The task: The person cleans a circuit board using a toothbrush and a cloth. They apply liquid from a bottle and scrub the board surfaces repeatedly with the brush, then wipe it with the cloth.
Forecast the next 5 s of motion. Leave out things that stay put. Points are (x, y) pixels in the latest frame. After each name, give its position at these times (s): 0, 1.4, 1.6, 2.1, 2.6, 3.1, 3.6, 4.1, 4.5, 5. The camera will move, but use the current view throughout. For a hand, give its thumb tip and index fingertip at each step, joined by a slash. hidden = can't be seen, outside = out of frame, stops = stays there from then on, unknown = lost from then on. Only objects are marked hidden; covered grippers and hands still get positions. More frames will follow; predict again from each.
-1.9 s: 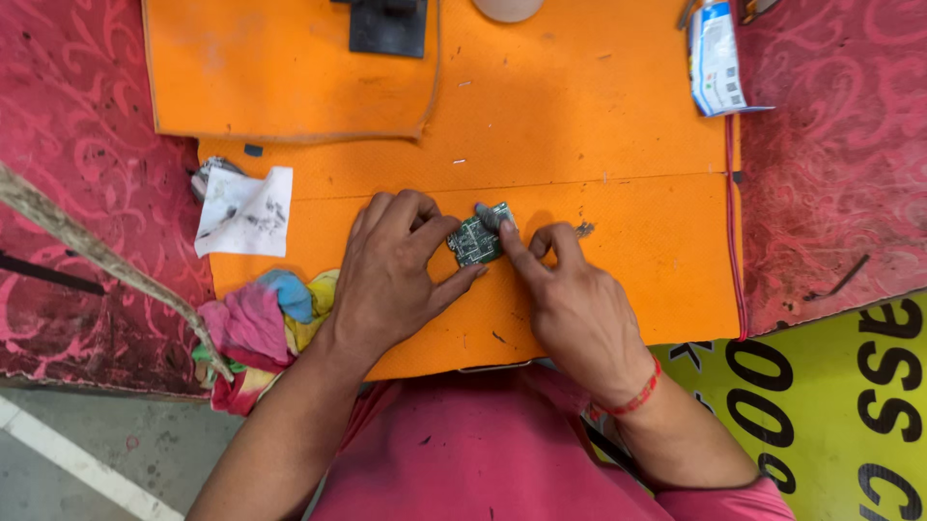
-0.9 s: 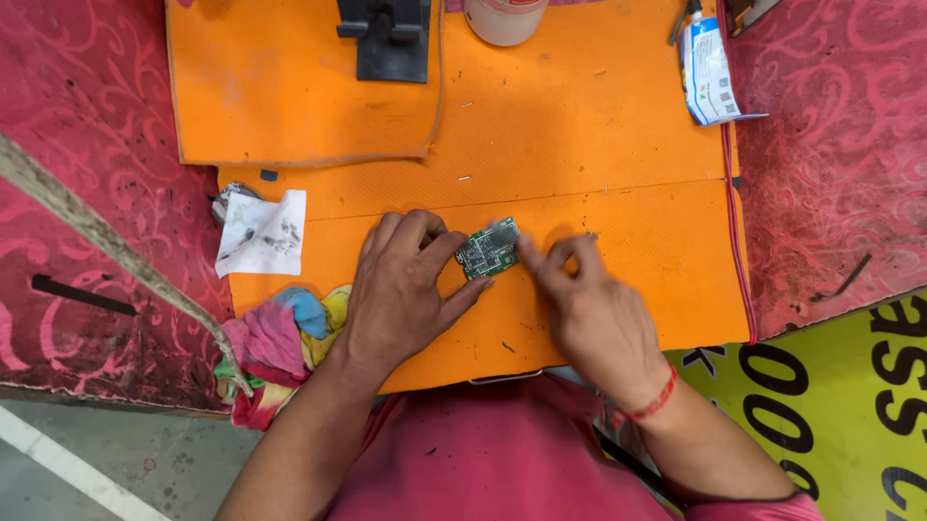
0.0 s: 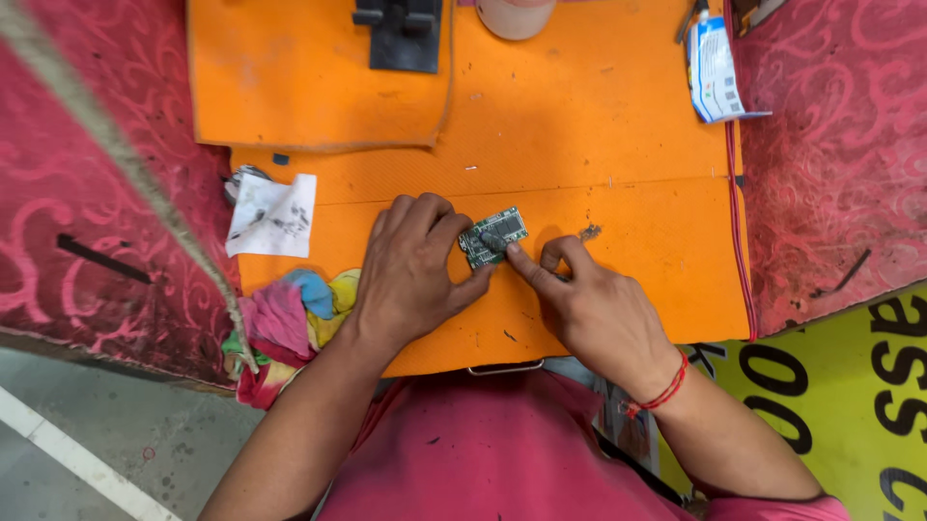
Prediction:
small green circuit board: (492, 239) (488, 233) (483, 237) (478, 209) (472, 187) (472, 197) (481, 213) stops
purple and teal toothbrush: (556, 275) (556, 258) (551, 242) (573, 184) (530, 141) (526, 157) (538, 159) (533, 176) (534, 165) (549, 159)
left hand: (484, 270)/(465, 225) (479, 273)/(461, 244) (478, 273)/(464, 245) (460, 241)/(455, 180) (461, 219)/(462, 144) (459, 225)/(463, 153) (461, 245)/(465, 174) (465, 241)/(459, 186) (463, 251)/(454, 198) (467, 251)/(453, 201)
right hand: (552, 301)/(508, 247) (547, 282)/(502, 234) (560, 256)/(505, 213) (557, 207)/(512, 183) (516, 179)/(478, 181) (516, 193)/(474, 191) (524, 199)/(486, 189) (512, 209)/(478, 208) (530, 198)/(486, 190) (539, 191)/(502, 188)

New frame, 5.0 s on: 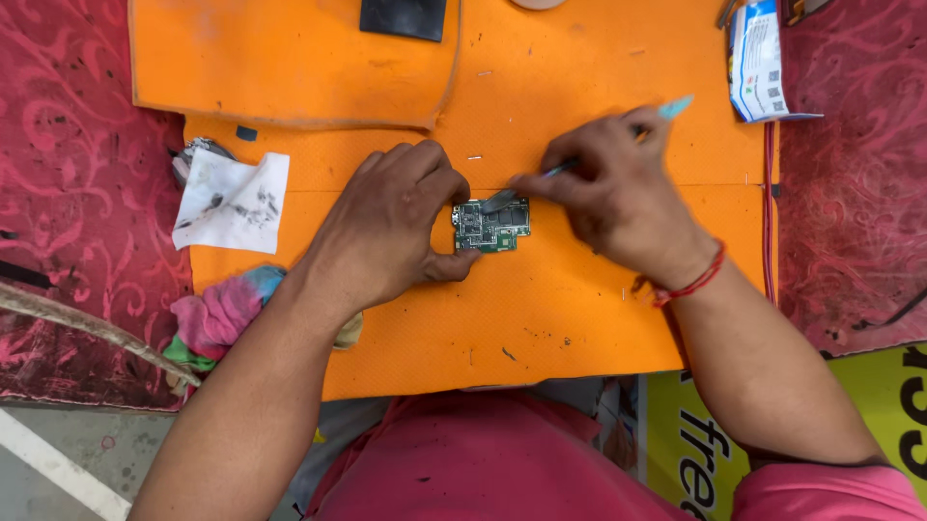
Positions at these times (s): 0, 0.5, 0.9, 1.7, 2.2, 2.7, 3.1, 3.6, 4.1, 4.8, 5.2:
small green circuit board: (490, 224) (492, 227) (489, 225) (492, 227) (477, 232) (481, 227) (479, 224) (485, 229) (484, 222) (462, 250) (462, 250)
purple and teal toothbrush: (584, 156) (593, 147) (591, 156) (576, 173) (548, 193) (573, 180) (544, 201) (561, 189) (566, 184) (566, 163) (581, 172)
left hand: (470, 262)/(457, 200) (472, 266)/(458, 206) (471, 266)/(453, 204) (478, 268)/(455, 214) (468, 276)/(447, 213) (472, 273)/(450, 212) (467, 264)/(449, 204) (469, 278)/(445, 220) (476, 267)/(448, 208) (556, 460)/(530, 429) (520, 299)/(494, 241)
right hand: (565, 194)/(521, 188) (578, 183)/(532, 175) (584, 212)/(543, 200) (564, 201)/(509, 192) (534, 226)/(478, 215) (556, 213)/(505, 215) (529, 222)/(480, 229) (539, 205)/(489, 209) (555, 208)/(507, 212) (558, 182)/(520, 187) (572, 203)/(527, 200)

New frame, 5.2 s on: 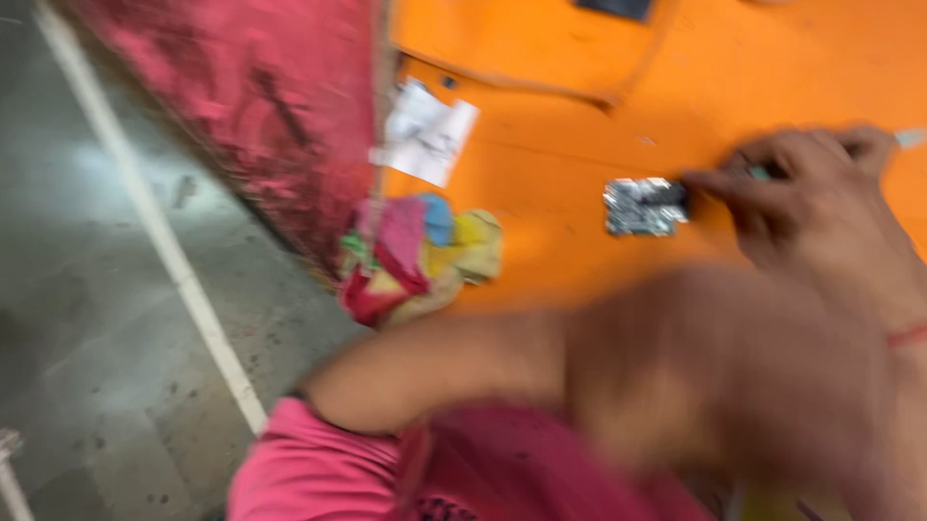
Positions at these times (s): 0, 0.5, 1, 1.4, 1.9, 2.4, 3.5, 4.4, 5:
small green circuit board: (645, 205) (651, 186) (660, 184) (650, 183) (646, 183) (649, 186) (659, 188) stops
purple and teal toothbrush: (775, 169) (759, 154) (801, 133) (751, 166) (725, 180) (737, 174) (756, 155) (730, 178) (765, 140)
left hand: (683, 259)/(679, 195) (618, 224)/(634, 157) (617, 223)/(622, 161) (618, 222)/(636, 153) (615, 223)/(632, 154) (615, 221)/(622, 156) (615, 225)/(625, 146) (615, 224)/(621, 148) (622, 223)/(631, 138)
right hand: (750, 201)/(702, 186) (726, 194)/(678, 164) (761, 176)/(719, 142) (737, 203)/(684, 193) (696, 220)/(651, 193) (706, 215)/(662, 173) (723, 188)/(669, 166) (719, 218)/(665, 187) (738, 173)/(684, 147)

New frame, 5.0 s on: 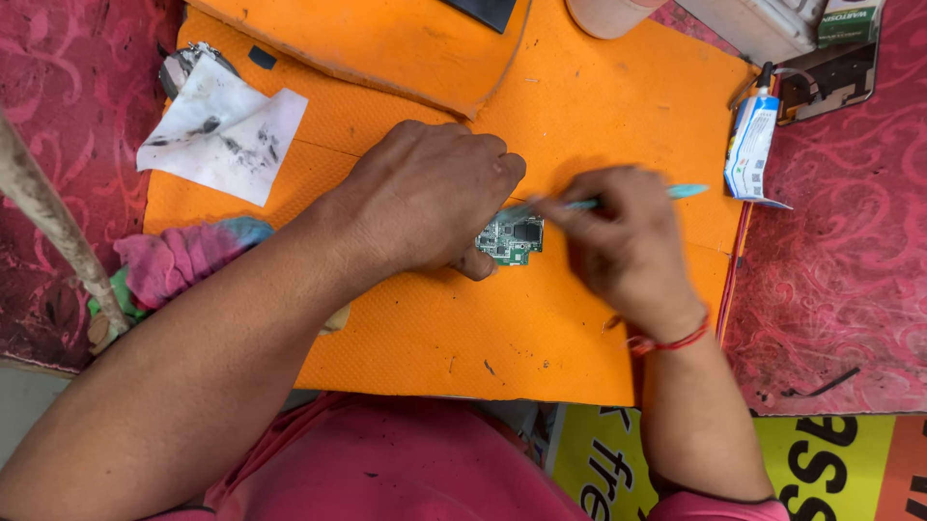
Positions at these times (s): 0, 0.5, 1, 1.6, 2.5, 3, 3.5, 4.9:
small green circuit board: (508, 237) (505, 235) (503, 242) (505, 238) (504, 239) (500, 244) (501, 224) (496, 216)
purple and teal toothbrush: (598, 203) (616, 200) (564, 226) (590, 206) (573, 227) (576, 225) (622, 202) (612, 197)
left hand: (480, 279)/(482, 189) (475, 276)/(478, 189) (472, 271)/(481, 189) (472, 273)/(476, 190) (465, 275)/(478, 196) (465, 278)/(481, 201) (473, 261)/(454, 193) (469, 257)/(456, 185)
right hand: (576, 227)/(533, 207) (598, 227)/(556, 202) (544, 262)/(502, 240) (560, 241)/(525, 216) (559, 246)/(518, 229) (553, 238)/(509, 222) (597, 235)/(559, 194) (586, 230)/(550, 188)

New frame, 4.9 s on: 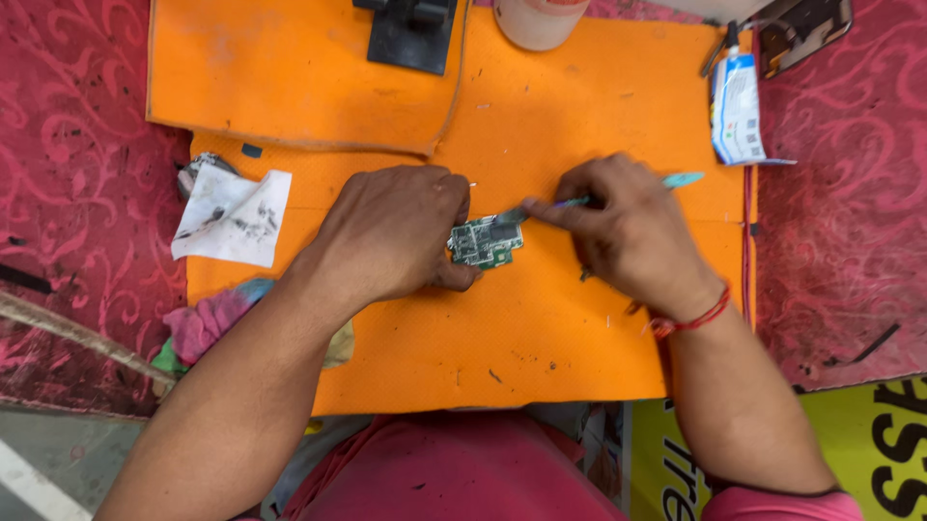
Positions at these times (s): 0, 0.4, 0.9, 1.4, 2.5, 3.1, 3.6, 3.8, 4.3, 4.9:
small green circuit board: (485, 242) (483, 241) (484, 249) (474, 241) (486, 244) (499, 243) (497, 239) (499, 242) (484, 244) (491, 267)
purple and teal toothbrush: (594, 200) (559, 230) (582, 219) (534, 233) (551, 227) (590, 219) (542, 327) (527, 280) (532, 295) (558, 314)
left hand: (468, 285)/(442, 221) (468, 284)/(448, 215) (462, 296)/(455, 221) (464, 286)/(450, 210) (463, 289)/(451, 216) (472, 289)/(454, 223) (477, 283)/(449, 212) (479, 281)/(453, 216) (472, 285)/(454, 220) (488, 356)/(475, 286)
right hand: (577, 235)/(529, 205) (561, 270)/(508, 263) (568, 255)/(521, 243) (530, 261)/(471, 249) (536, 262)/(481, 244) (574, 253)/(522, 214) (533, 323)/(517, 273) (523, 288)/(510, 239) (520, 289)/(507, 240) (556, 332)/(575, 313)

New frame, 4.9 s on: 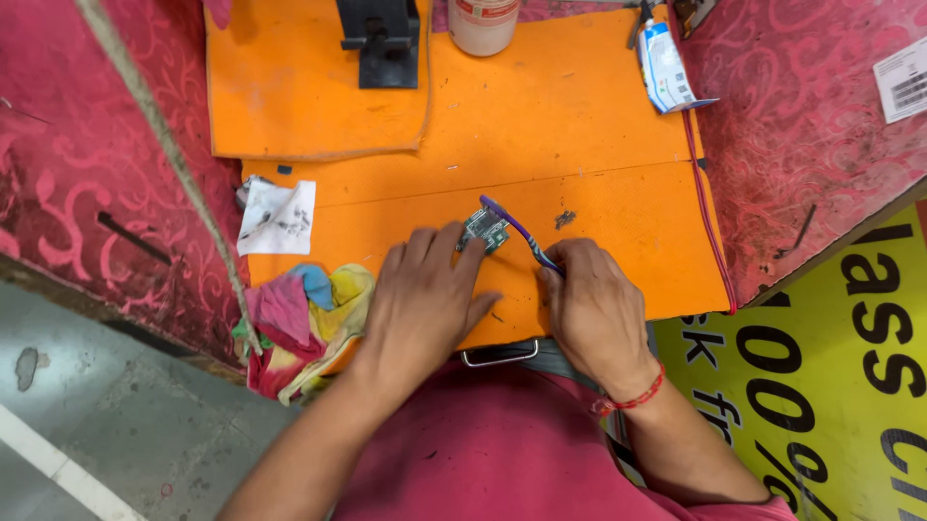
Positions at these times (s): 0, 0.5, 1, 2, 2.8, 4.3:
small green circuit board: (484, 232) (489, 241) (483, 249) (490, 258) (486, 275) (477, 272)
purple and teal toothbrush: (543, 259) (541, 275) (548, 293) stops
left hand: (495, 302)/(474, 248) (502, 341)/(478, 270) (478, 294)/(471, 270) (490, 294)/(482, 243) (486, 332)/(473, 305) (483, 335)/(467, 302)
right hand: (545, 273)/(556, 256) (549, 311)/(525, 255) (557, 322)/(537, 272) (579, 343)/(545, 291) (563, 335)/(536, 286) (567, 332)/(544, 282)

